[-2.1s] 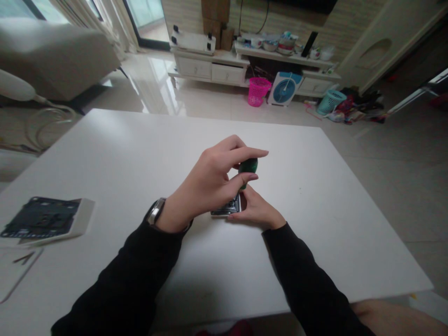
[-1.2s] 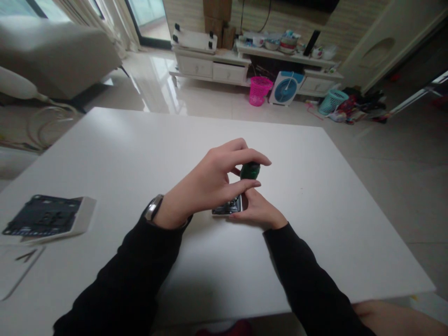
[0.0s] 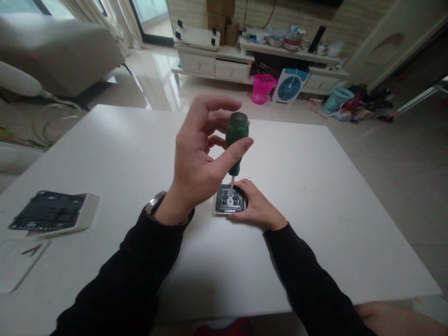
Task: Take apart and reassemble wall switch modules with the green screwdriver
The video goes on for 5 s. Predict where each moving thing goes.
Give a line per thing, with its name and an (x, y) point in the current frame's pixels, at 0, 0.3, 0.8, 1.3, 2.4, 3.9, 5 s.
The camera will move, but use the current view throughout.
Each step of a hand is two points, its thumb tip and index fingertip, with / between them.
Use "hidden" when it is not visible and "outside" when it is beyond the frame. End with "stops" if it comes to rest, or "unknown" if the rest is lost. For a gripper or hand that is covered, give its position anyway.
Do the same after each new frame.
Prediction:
green-handled screwdriver: (236, 145) (221, 135) (196, 129) (207, 139) (223, 135) (238, 140) (233, 133)
small dark screw: hidden hidden (204, 176) (204, 176) (227, 182) (240, 183) (242, 183)
left hand: (254, 138)/(240, 108) (243, 122)/(220, 100) (207, 123)/(197, 106) (212, 135)/(209, 118) (246, 126)/(224, 103) (259, 132)/(240, 113) (250, 140)/(236, 99)
right hand: (229, 217)/(227, 188) (229, 217)/(226, 186) (226, 217)/(224, 186) (226, 217)/(224, 185) (232, 193)/(231, 185) (239, 185)/(238, 186) (240, 185)/(240, 185)

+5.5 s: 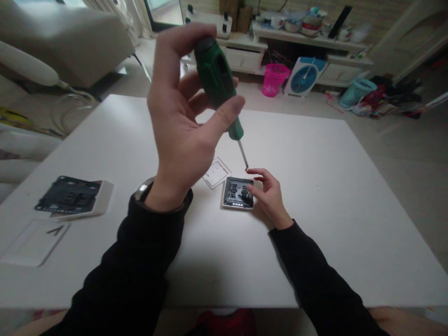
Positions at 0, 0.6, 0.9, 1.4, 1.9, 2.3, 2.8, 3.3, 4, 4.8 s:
green-handled screwdriver: (221, 91) (203, 80) (202, 82) (203, 83) (203, 84) (202, 86) (212, 90) (247, 138) (246, 143) (247, 143)
small dark screw: (246, 168) (229, 163) (225, 164) (221, 167) (221, 167) (218, 168) (222, 170) (225, 196) stops
left hand: (253, 112)/(230, 43) (230, 94)/(214, 29) (220, 87)/(210, 32) (220, 89)/(210, 44) (220, 84)/(204, 42) (222, 91)/(195, 7) (237, 103)/(227, 47) (258, 154)/(262, 114) (255, 156)/(258, 123) (253, 156)/(260, 125)
right hand: (243, 186)/(247, 173) (229, 208)/(232, 183) (229, 209)/(231, 183) (228, 209)/(232, 185) (232, 209)/(232, 185) (234, 209)/(232, 186) stops

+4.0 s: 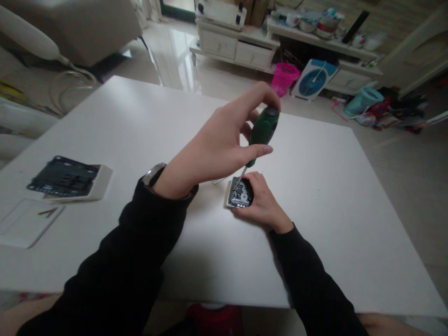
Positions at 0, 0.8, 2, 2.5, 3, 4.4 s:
green-handled screwdriver: (260, 136) (262, 137) (265, 140) (268, 140) (269, 144) (267, 139)
left hand: (269, 151)/(277, 116) (267, 152)/(279, 119) (269, 158)/(285, 128) (271, 159)/(288, 127) (271, 161)/(289, 133) (271, 158)/(286, 126)
right hand: (235, 207)/(239, 182) (235, 206)/(239, 183) (232, 206)/(237, 181) (231, 206)/(235, 177) (231, 206)/(234, 174) (233, 205)/(237, 181)

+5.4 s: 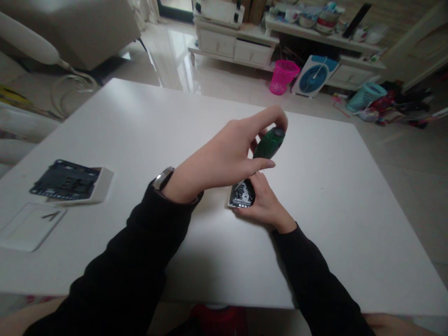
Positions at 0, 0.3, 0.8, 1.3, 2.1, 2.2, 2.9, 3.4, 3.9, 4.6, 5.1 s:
green-handled screwdriver: (267, 147) (266, 146) (266, 147) (265, 146) (266, 144) (264, 145) (265, 144) (268, 146) (268, 146) (269, 130) (270, 133)
left hand: (266, 162)/(283, 137) (269, 163)/(282, 137) (269, 163)/(282, 138) (266, 161)/(280, 135) (266, 161)/(280, 136) (266, 161)/(279, 136) (268, 159)/(280, 134) (268, 162)/(282, 137) (268, 162)/(283, 138) (275, 152)/(283, 116) (273, 155)/(287, 121)
right hand: (234, 206)/(237, 177) (236, 206)/(238, 179) (236, 206)/(238, 180) (236, 206)/(240, 182) (236, 206)/(239, 181) (236, 206)/(239, 182) (235, 205)/(239, 181) (235, 206)/(237, 177) (235, 206)/(237, 178) (242, 206)/(245, 192) (244, 194)/(245, 195)

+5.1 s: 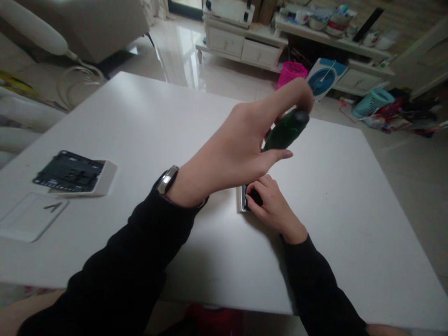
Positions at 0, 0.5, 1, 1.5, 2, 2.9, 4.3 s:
green-handled screwdriver: (284, 133) (284, 133) (284, 133) (284, 134) (284, 134) (297, 121) (305, 104)
left hand: (285, 156)/(304, 120) (286, 158)/(305, 119) (285, 157)/(307, 119) (285, 157)/(306, 121) (285, 155)/(305, 119) (295, 148)/(344, 93) unknown

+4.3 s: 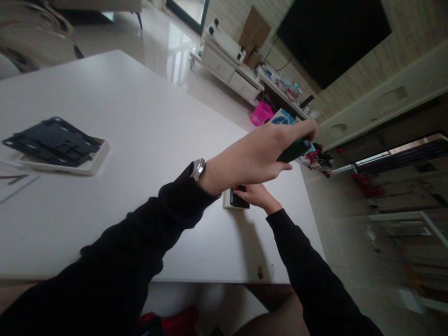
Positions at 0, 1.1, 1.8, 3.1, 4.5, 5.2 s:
green-handled screwdriver: (293, 151) (269, 156) stops
black and white wall switch module: (237, 199) (241, 194) (240, 190) stops
left hand: (286, 162)/(312, 148) (270, 165)/(280, 151) (269, 167)/(279, 156) (267, 167)/(277, 156) (273, 167)/(282, 157) (269, 162)/(283, 157)
right hand: (237, 192)/(236, 192) (235, 205)/(241, 182) (233, 197)/(240, 182) stops

